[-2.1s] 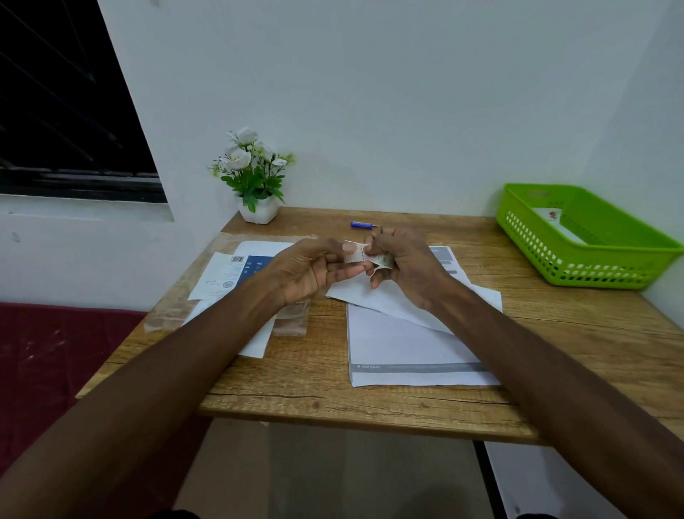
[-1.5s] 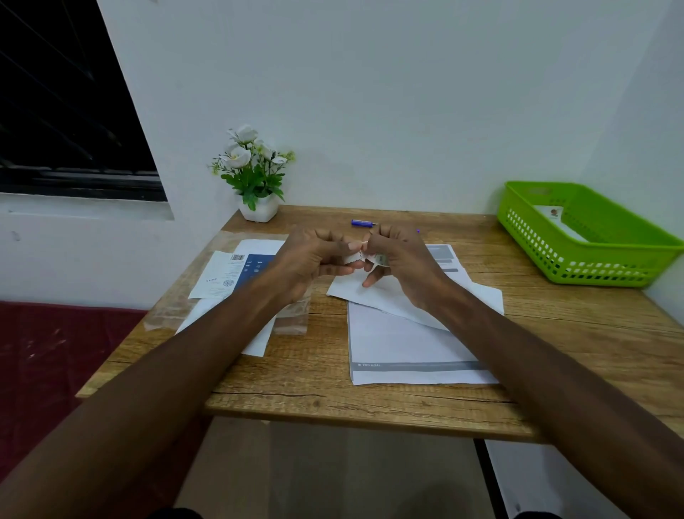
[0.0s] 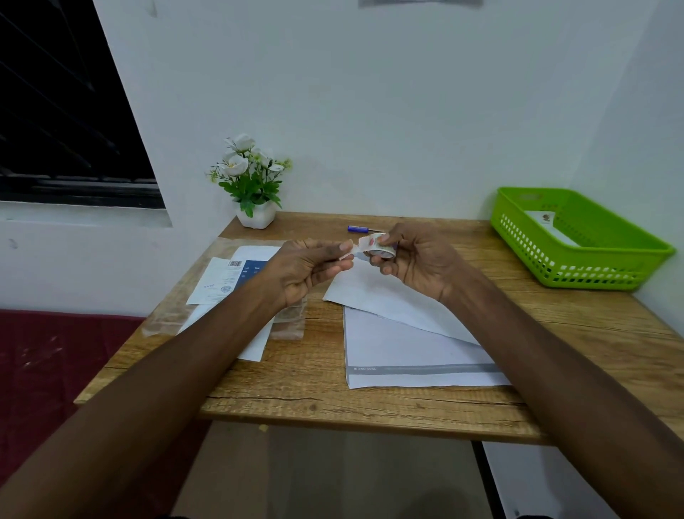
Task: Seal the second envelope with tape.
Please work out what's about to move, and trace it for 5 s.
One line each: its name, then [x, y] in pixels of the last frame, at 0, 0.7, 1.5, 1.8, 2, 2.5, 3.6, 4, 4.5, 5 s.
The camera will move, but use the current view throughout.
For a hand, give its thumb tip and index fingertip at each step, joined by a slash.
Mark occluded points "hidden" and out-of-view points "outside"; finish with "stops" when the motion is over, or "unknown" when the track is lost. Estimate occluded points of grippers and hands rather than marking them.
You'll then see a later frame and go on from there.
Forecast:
small roll of patterned tape: [381, 249] [378, 246] [313, 224] stops
short piece of tape: [351, 253] [337, 244] [300, 237] [303, 236] [307, 233] [335, 250] [347, 252] [348, 253] [366, 252] [362, 250]
left hand: [347, 246]/[348, 248] [337, 234]/[333, 240] [303, 221]/[294, 242] [307, 223]/[296, 244] [311, 221]/[299, 241] [338, 234]/[327, 254] [338, 251]/[342, 254] [346, 259]/[341, 255] [353, 266]/[340, 267] [348, 261]/[346, 255]
right hand: [380, 245]/[370, 244] [375, 251]/[372, 241] [309, 232]/[317, 223] [319, 231]/[322, 217] [328, 219]/[322, 215] [339, 245]/[342, 243] [357, 262]/[355, 250] [357, 259]/[362, 254] [374, 257]/[378, 250] [369, 251]/[375, 248]

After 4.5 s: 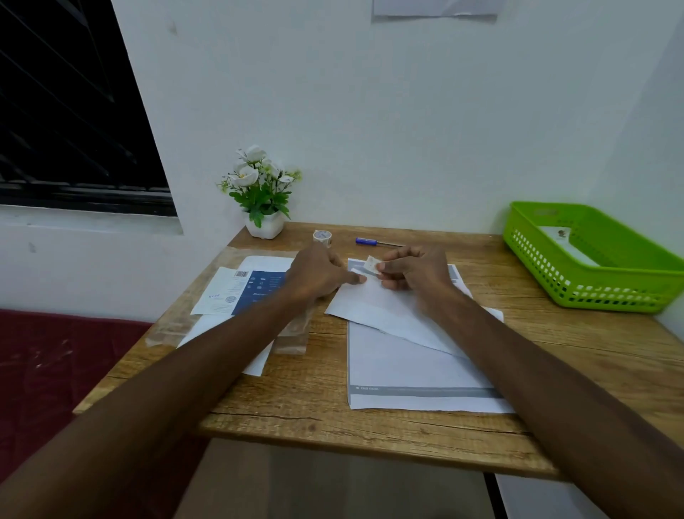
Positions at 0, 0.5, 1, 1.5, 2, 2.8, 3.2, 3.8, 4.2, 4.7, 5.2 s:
long white envelope with paper inside: [406, 314] [403, 313] [404, 317] [405, 317] [405, 317] [403, 317] [401, 317] [403, 319] [407, 317] [409, 320] [416, 329]
left hand: [360, 280]/[347, 279] [354, 275]/[353, 268] [354, 274]/[358, 265] [353, 272]/[355, 264] [355, 271]/[358, 263] [358, 264]/[358, 266] [361, 266]/[360, 266] [365, 261]/[360, 265] [363, 255]/[358, 260] [365, 255]/[361, 260] [370, 258]/[366, 261]
right hand: [381, 271]/[385, 264] [376, 265]/[382, 261] [368, 271]/[380, 269] [366, 268]/[379, 270] [366, 267]/[378, 268] [364, 266]/[377, 269] [363, 268]/[379, 268] [367, 273]/[380, 266] [379, 252]/[382, 261] [373, 259]/[378, 261] [376, 265]/[381, 261]

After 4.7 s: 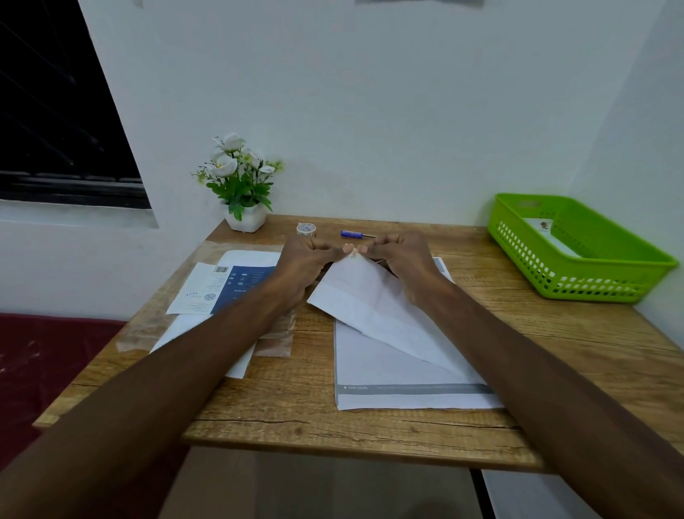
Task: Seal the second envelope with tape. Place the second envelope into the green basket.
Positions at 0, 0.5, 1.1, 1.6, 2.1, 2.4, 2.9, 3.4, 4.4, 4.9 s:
short piece of tape: [355, 254] [358, 258] [357, 256] [357, 254] [384, 230] [383, 225] [394, 222] [422, 216] [573, 171] hidden
long white envelope with paper inside: [395, 314] [404, 322] [404, 327] [405, 325] [409, 311] [401, 313] [405, 318] [425, 322] [598, 234] [599, 227]
left hand: [351, 249]/[346, 254] [356, 252]/[352, 255] [357, 252]/[351, 255] [346, 253]/[346, 254] [355, 257]/[350, 255] [352, 243]/[350, 248] [356, 236]/[352, 242] [375, 254]/[372, 251] [523, 212]/[503, 209] [532, 210]/[522, 204]
right hand: [359, 253]/[364, 255] [363, 259]/[368, 255] [360, 263]/[362, 258] [363, 269]/[363, 254] [388, 243]/[393, 240] [388, 236]/[389, 238] [406, 268]/[403, 273] [432, 284]/[433, 280] [605, 253]/[617, 248] [631, 232]/[631, 229]

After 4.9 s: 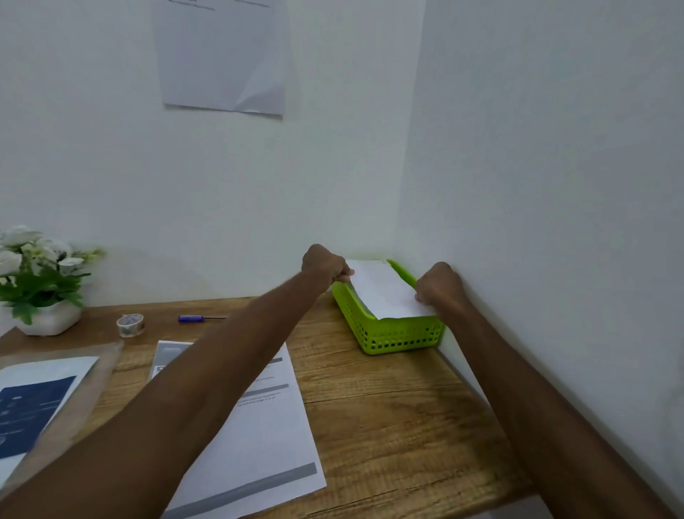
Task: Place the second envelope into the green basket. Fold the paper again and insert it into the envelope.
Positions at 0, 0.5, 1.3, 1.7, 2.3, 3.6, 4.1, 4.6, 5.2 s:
long white envelope with paper inside: [385, 290] [390, 298] [384, 298] [353, 306] stops
printed sheet of paper: [246, 417] [246, 417] [246, 417] [246, 417] [244, 406] [244, 411] [244, 413] [245, 412] [219, 383]
left hand: [352, 277]/[341, 272] [383, 307]/[374, 293] [382, 312]/[370, 304] [316, 293]/[316, 291] [177, 350]/[165, 341] [147, 376]/[161, 367] [180, 386]/[172, 363] [185, 394]/[177, 360] [142, 367]/[157, 356]
right hand: [421, 288]/[423, 284] [414, 297]/[420, 285] [400, 314]/[403, 299] [356, 289]/[353, 278] [267, 358]/[273, 356] [295, 362]/[284, 352] [272, 378]/[276, 355] [273, 390]/[284, 365] [289, 360]/[282, 350]

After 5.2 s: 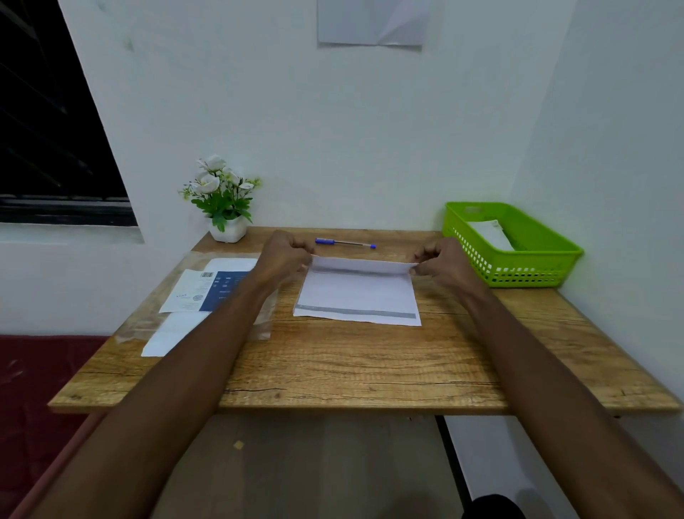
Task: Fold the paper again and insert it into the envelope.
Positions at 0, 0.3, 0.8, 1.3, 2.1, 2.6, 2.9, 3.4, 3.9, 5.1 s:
printed sheet of paper: [359, 289] [358, 294] [359, 293] [359, 286] [360, 288] [352, 288] [355, 287] [341, 287] [363, 290] [363, 290]
empty white envelope: [183, 323] [183, 323] [183, 323] [183, 323] [183, 323] [183, 323] [183, 323] [183, 323] [183, 323] [191, 336]
left hand: [307, 268]/[318, 261] [309, 266]/[314, 270] [325, 288]/[317, 266] [325, 272]/[319, 259] [333, 297]/[330, 285] [341, 289]/[341, 271] [338, 290]/[338, 268] [318, 295]/[319, 271] [205, 370]/[206, 326] [185, 354]/[194, 342]
right hand: [416, 280]/[411, 270] [420, 282]/[402, 281] [399, 292]/[401, 274] [407, 293]/[404, 267] [426, 285]/[401, 282] [347, 302]/[356, 272] [353, 299]/[370, 272] [348, 293]/[368, 268] [252, 343]/[230, 318] [200, 360]/[209, 337]

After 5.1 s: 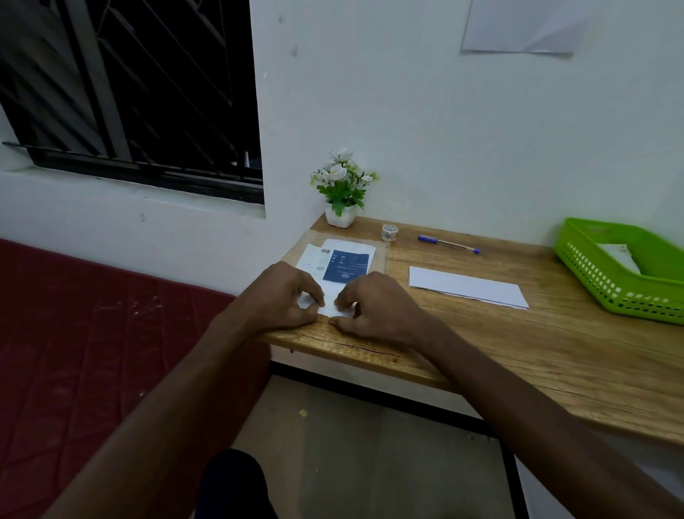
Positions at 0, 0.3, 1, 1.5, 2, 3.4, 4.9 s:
empty white envelope: [332, 293] [329, 295] [320, 300] [314, 273] [401, 216] [470, 258] [496, 259]
left hand: [318, 309]/[324, 301] [310, 315]/[319, 305] [301, 301]/[305, 292] [304, 306]/[283, 248] [385, 283]/[329, 177] [501, 298]/[477, 259] [501, 273]/[491, 270]
right hand: [329, 316]/[333, 300] [334, 310]/[333, 299] [323, 313]/[325, 301] [334, 259]/[335, 260] [433, 209]/[435, 216] [494, 281]/[518, 284] [507, 274]/[512, 264]

